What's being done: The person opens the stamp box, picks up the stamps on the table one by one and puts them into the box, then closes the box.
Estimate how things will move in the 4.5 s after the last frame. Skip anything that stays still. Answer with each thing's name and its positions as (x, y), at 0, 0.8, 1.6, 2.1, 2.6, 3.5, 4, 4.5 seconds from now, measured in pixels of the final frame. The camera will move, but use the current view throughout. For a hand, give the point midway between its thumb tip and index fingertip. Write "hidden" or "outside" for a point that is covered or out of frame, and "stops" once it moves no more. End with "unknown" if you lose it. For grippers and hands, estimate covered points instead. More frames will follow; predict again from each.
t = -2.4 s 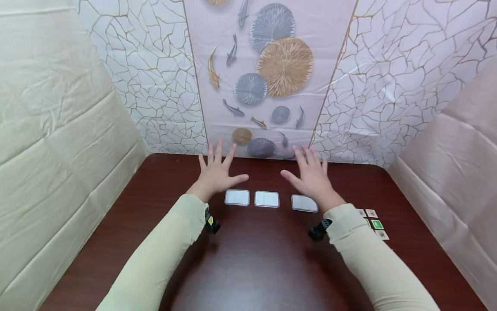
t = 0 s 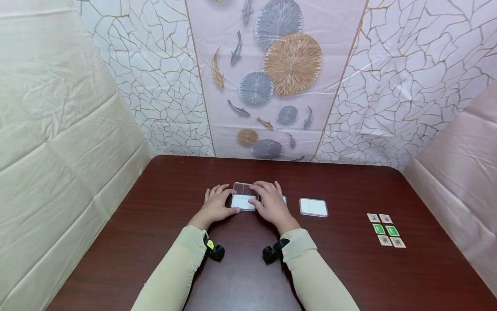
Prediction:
clear plastic box lid: (284, 200) (284, 200) (284, 200) (272, 203) (272, 204) (278, 191) (273, 185) (272, 185)
left hand: (243, 199) (243, 200) (244, 197) (264, 202) (268, 205) stops
right hand: (254, 192) (253, 186) (277, 179) (279, 200) (280, 206) (286, 190) (280, 183) (277, 184)

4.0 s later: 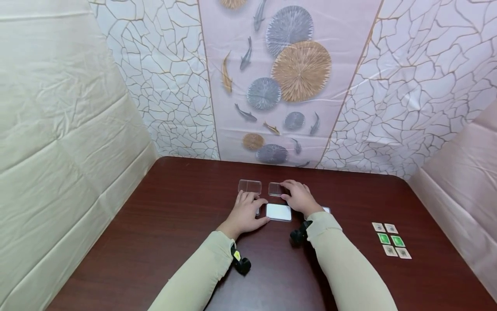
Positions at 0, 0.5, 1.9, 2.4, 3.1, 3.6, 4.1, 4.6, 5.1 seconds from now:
clear plastic box lid: (327, 210) (327, 210) (317, 212) (317, 213) (317, 203) (314, 196) (310, 192) stops
right hand: (285, 188) (282, 188) (318, 211) (318, 214) (318, 204) (316, 197) (311, 193) (319, 190) (315, 212)

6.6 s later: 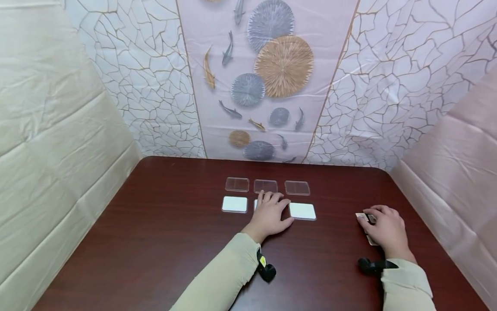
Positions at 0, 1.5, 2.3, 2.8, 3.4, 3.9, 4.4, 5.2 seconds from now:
beige postage stamp: (362, 217) (300, 206) (295, 209) stops
right hand: (365, 213) (306, 201) (299, 204) (305, 199) (364, 204) (379, 213) (377, 215) (378, 207)

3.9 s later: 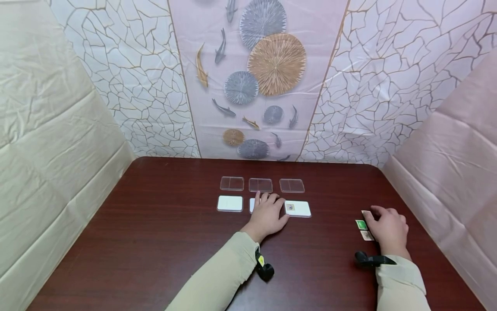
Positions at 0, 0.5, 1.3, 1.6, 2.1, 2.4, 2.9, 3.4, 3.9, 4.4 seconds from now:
beige postage stamp: (367, 213) (367, 213) (367, 209) (348, 203) (318, 202) (304, 206) stops
right hand: (371, 209) (370, 211) (371, 203) (354, 197) (323, 197) (310, 201) (307, 204) (311, 195) (302, 183) (299, 186)

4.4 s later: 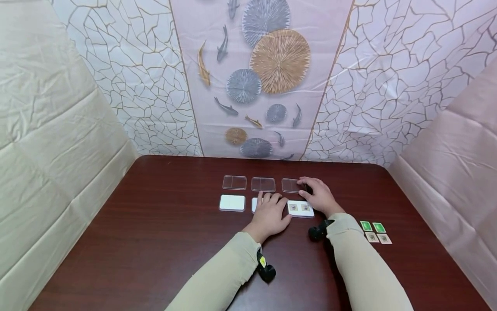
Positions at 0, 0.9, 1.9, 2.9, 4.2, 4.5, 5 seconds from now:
clear plastic box lid: (294, 186) (298, 192) (300, 207) stops
right hand: (303, 186) (310, 193) (311, 206) stops

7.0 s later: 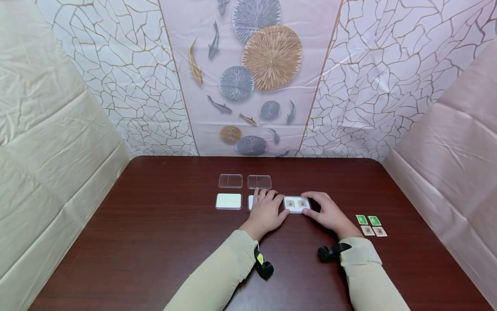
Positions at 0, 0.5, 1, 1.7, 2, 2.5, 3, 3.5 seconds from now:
left hand: (291, 202) (291, 203) (291, 203) (284, 201) (271, 201) (258, 200) stops
right hand: (307, 202) (306, 202) (305, 204) (308, 203) (331, 203) (365, 217) stops

